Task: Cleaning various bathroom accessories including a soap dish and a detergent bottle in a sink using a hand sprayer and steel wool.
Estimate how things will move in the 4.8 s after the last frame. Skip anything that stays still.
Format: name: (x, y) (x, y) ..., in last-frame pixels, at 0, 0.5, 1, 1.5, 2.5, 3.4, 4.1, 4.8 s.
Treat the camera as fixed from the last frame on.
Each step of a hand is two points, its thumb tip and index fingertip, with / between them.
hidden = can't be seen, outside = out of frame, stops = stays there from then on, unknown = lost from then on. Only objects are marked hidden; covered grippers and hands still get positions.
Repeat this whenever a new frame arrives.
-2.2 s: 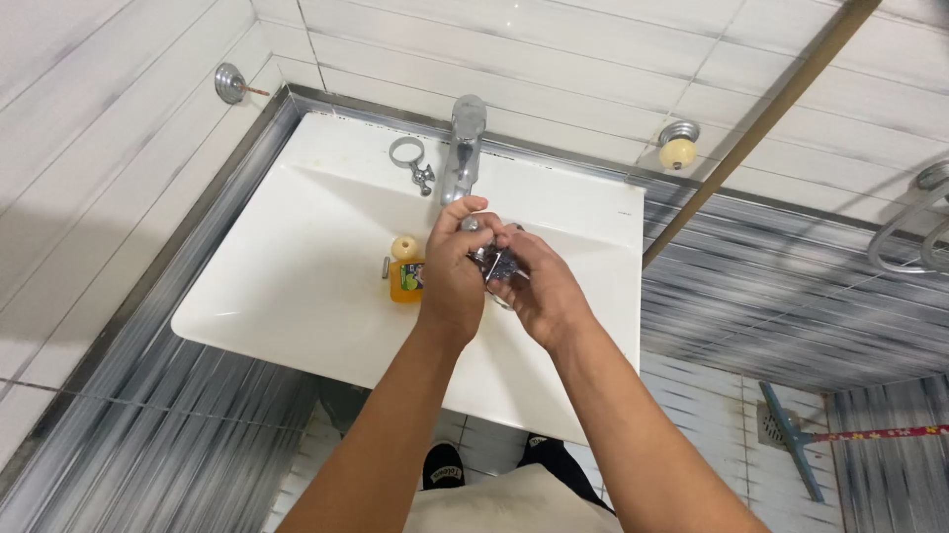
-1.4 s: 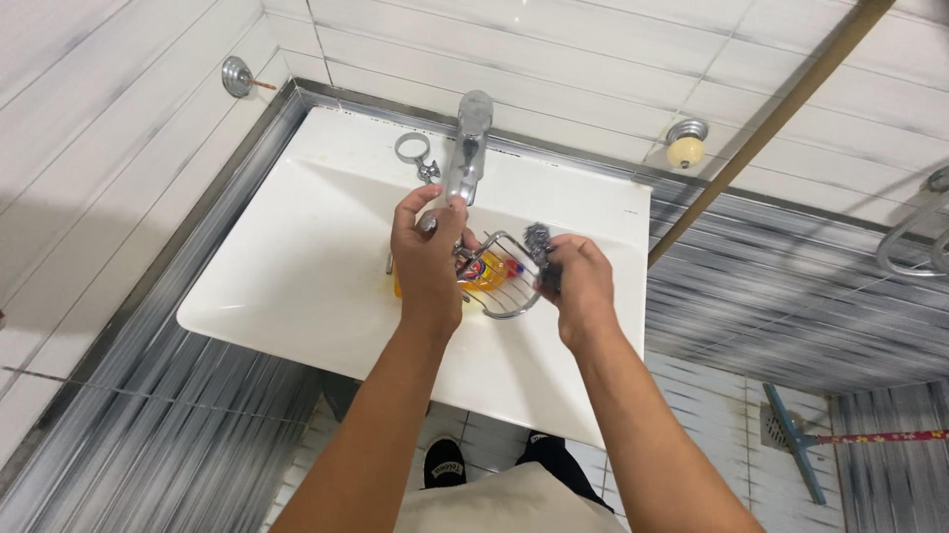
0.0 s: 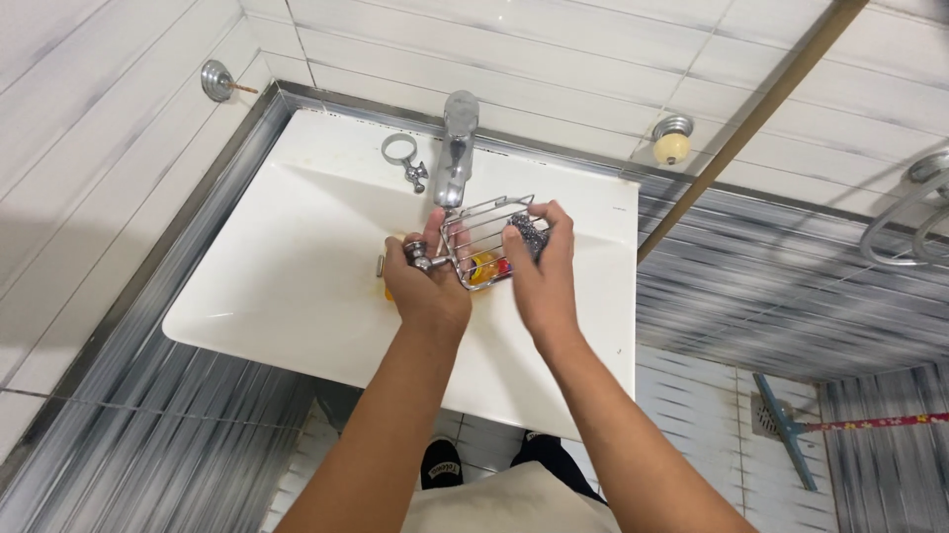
chrome wire soap dish: (491, 241) (483, 249) (487, 252) (528, 250) (481, 292) (566, 276) (595, 260) (586, 219)
steel wool scrubber: (528, 234) (534, 253) (539, 271) (469, 227) (388, 261) stops
left hand: (389, 240)/(416, 240) (392, 240)/(412, 243) (383, 237)/(404, 242) (423, 229)/(442, 242) (393, 279)/(416, 278) (515, 261)/(531, 251) (532, 269)/(535, 271) (543, 222)/(524, 216)
right hand: (512, 231)/(529, 210) (515, 221)/(522, 192) (561, 239)/(530, 257) (473, 238)/(467, 216) (535, 276)/(513, 291) (599, 265)/(572, 275) (603, 255)/(597, 244) (651, 220)/(659, 225)

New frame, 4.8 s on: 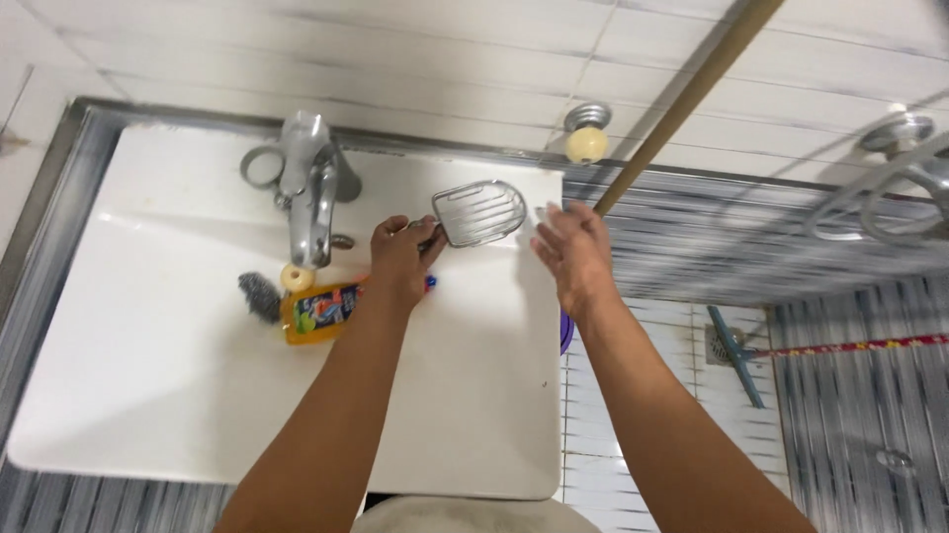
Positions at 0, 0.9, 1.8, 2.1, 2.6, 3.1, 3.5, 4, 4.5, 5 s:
chrome wire soap dish: (479, 213) (460, 210) stops
steel wool scrubber: (259, 295) (259, 295) (259, 295) (259, 295) (259, 295) (259, 295) (259, 295) (259, 295) (259, 295) (239, 294)
cream ball knob: (587, 144) (566, 170) (554, 254) (573, 275) (541, 306) (433, 358) (407, 368) (348, 340) stops
small chrome tube: hidden (584, 160) (584, 160) (595, 189) (463, 284) (369, 352) (317, 379) (233, 356) (143, 342) (114, 347)
left hand: (428, 226)/(408, 217) (423, 233)/(368, 214) (528, 220)/(528, 211) (574, 193)/(570, 188) (549, 245)/(555, 247) (398, 356)/(391, 352) (356, 380)/(350, 377) (293, 358)/(300, 357) (215, 344)/(228, 344) (210, 345)/(225, 344)
right hand: (546, 213)/(564, 206) (577, 159)/(564, 169) (560, 234)/(549, 226) (576, 259)/(566, 244) (542, 299)/(534, 282) (423, 373)/(429, 347) (405, 385)/(410, 355) (382, 354)/(388, 315) (264, 317)/(246, 293) (239, 307)/(248, 297)

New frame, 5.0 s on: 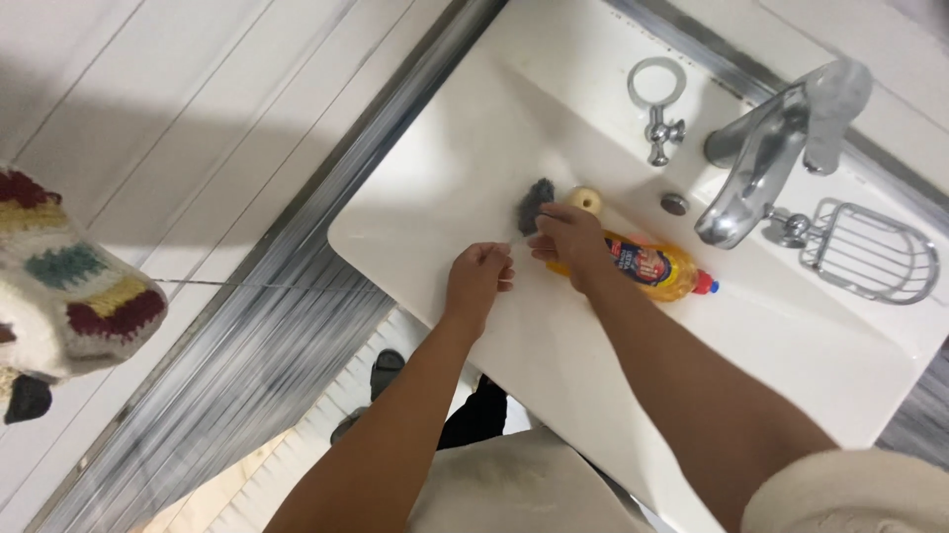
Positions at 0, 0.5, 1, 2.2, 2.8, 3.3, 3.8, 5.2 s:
steel wool scrubber: (534, 206) (637, 227) (732, 312) (821, 359) (807, 386) (810, 390) (813, 395) (854, 431)
small chrome tube: (510, 246) (637, 235) (718, 320) hidden hidden hidden hidden hidden
left hand: (506, 249)/(510, 251) (616, 241)/(624, 257) (703, 311)/(690, 320) (817, 411)/(778, 404) (854, 424)/(842, 357) (817, 370)/(795, 339) (849, 465)/(828, 376) (828, 460)/(807, 393)
right hand: (538, 224)/(539, 212) (661, 246)/(652, 216) (777, 315)/(747, 291) (853, 335)/(833, 287) (886, 358)/(811, 370) (848, 392)/(800, 344) (858, 376)/(808, 374) (879, 436)/(803, 408)

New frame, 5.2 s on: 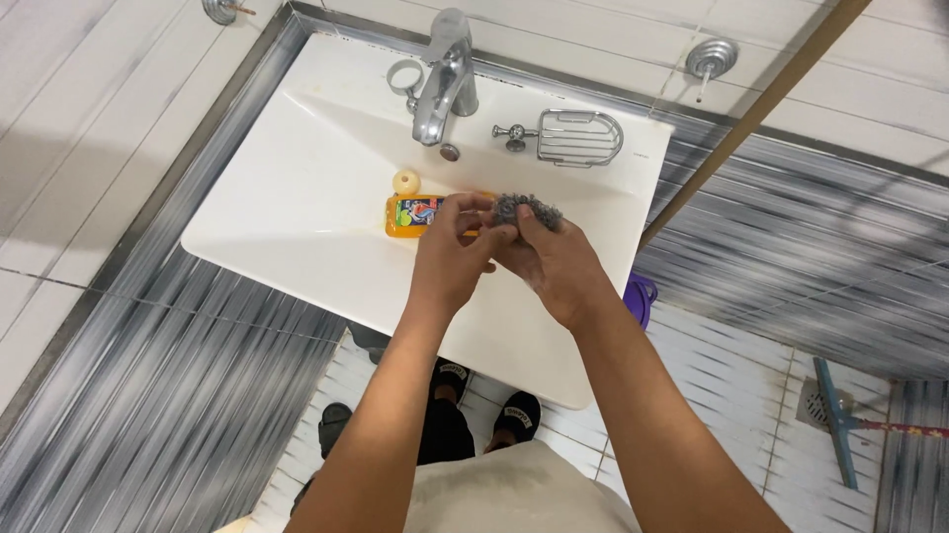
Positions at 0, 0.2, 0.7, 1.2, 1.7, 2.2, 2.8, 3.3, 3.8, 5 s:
steel wool scrubber: (526, 212) (523, 211) (562, 183) (571, 209) (661, 183) (696, 109) (673, 116) (665, 194) (676, 114) (670, 107)
small chrome tube: hidden hidden (487, 184) (544, 198) (585, 184) (615, 183) (624, 171) (634, 187) (638, 183) (636, 191)
left hand: (513, 232)/(497, 202) (497, 214)/(484, 217) (472, 175)/(469, 197) (531, 189)/(525, 211) (573, 172)/(565, 198) (606, 174)/(598, 198) (613, 160)/(609, 189) (622, 166)/(617, 194) (628, 161)/(620, 190) (625, 168)/(616, 197)
right hand: (529, 203)/(500, 213) (515, 209)/(500, 211) (554, 180)/(542, 181) (584, 206)/(564, 204) (663, 184)/(670, 169) (677, 110)/(678, 102) (698, 66)/(685, 100) (683, 152)/(664, 177) (683, 112)/(660, 110) (689, 79)/(662, 81)

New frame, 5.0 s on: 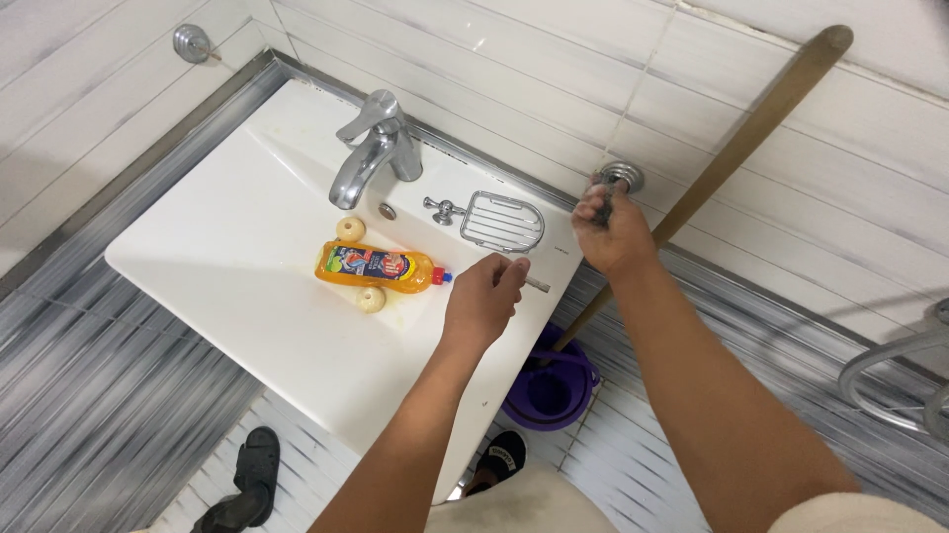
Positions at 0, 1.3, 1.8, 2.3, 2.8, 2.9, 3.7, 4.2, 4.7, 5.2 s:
steel wool scrubber: (601, 204) (601, 208) (601, 217) (600, 214) (604, 264) (603, 281) (624, 281) (621, 287) stops
small chrome tube: (535, 283) (541, 287) (546, 291) (550, 290) (556, 273) (564, 260) (605, 239) (613, 235) stops
left hand: (524, 260)/(519, 285) (531, 263)/(526, 290) (536, 268)/(530, 294) (539, 267)/(534, 292) (543, 274)/(544, 278) (551, 269)/(552, 271) (591, 247)/(593, 250) (601, 241)/(598, 250) stops
right hand: (620, 182)/(595, 180) (621, 190)/(601, 195) (619, 203)/(603, 210) (609, 195)/(601, 203) (618, 244)/(600, 247) (621, 263)/(606, 269) (642, 264)/(622, 269) (642, 267)/(623, 276) stops

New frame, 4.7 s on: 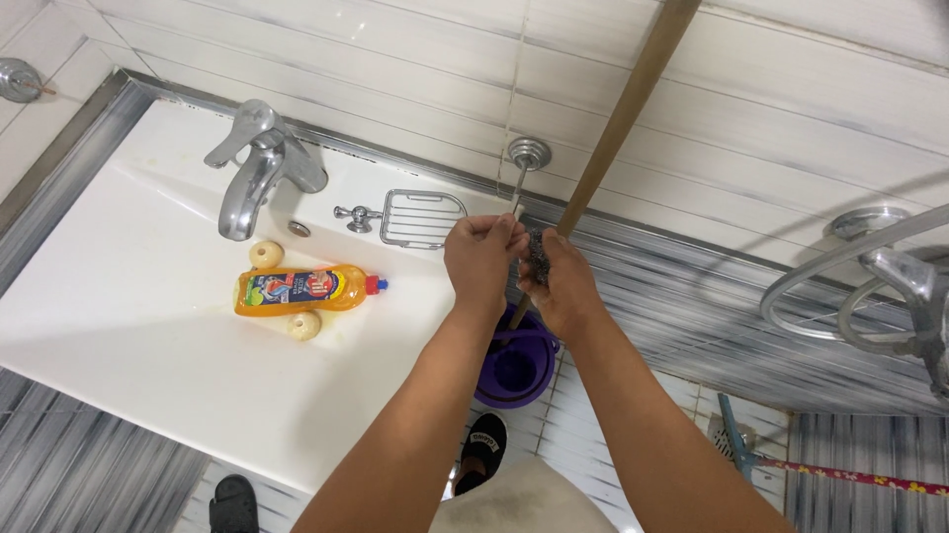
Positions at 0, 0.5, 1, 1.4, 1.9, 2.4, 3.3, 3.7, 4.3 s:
chrome wire soap dish: (423, 219) (423, 219) (423, 219) (423, 219) (423, 219) (423, 219) (421, 224) (428, 285) (381, 279)
steel wool scrubber: (535, 258) (535, 257) (535, 262) (532, 262) (526, 265) (519, 279) (472, 320) (518, 277) (433, 240)
small chrome tube: (515, 204) (515, 204) (516, 208) (518, 205) (517, 185) (524, 192) stops
left hand: (506, 214)/(505, 220) (503, 215)/(504, 220) (504, 220)/(505, 226) (505, 216)/(506, 223) (511, 194)/(513, 198) (479, 215)/(483, 214) (429, 262)/(406, 262) (401, 269)/(438, 302) (359, 263)/(393, 294)
right hand: (551, 229)/(533, 242) (550, 232)/(533, 243) (549, 235)/(532, 246) (546, 235)/(528, 248) (540, 236)/(520, 246) (514, 269)/(511, 259) (470, 310)/(470, 303) (509, 282)/(530, 263) (430, 243)/(423, 201)

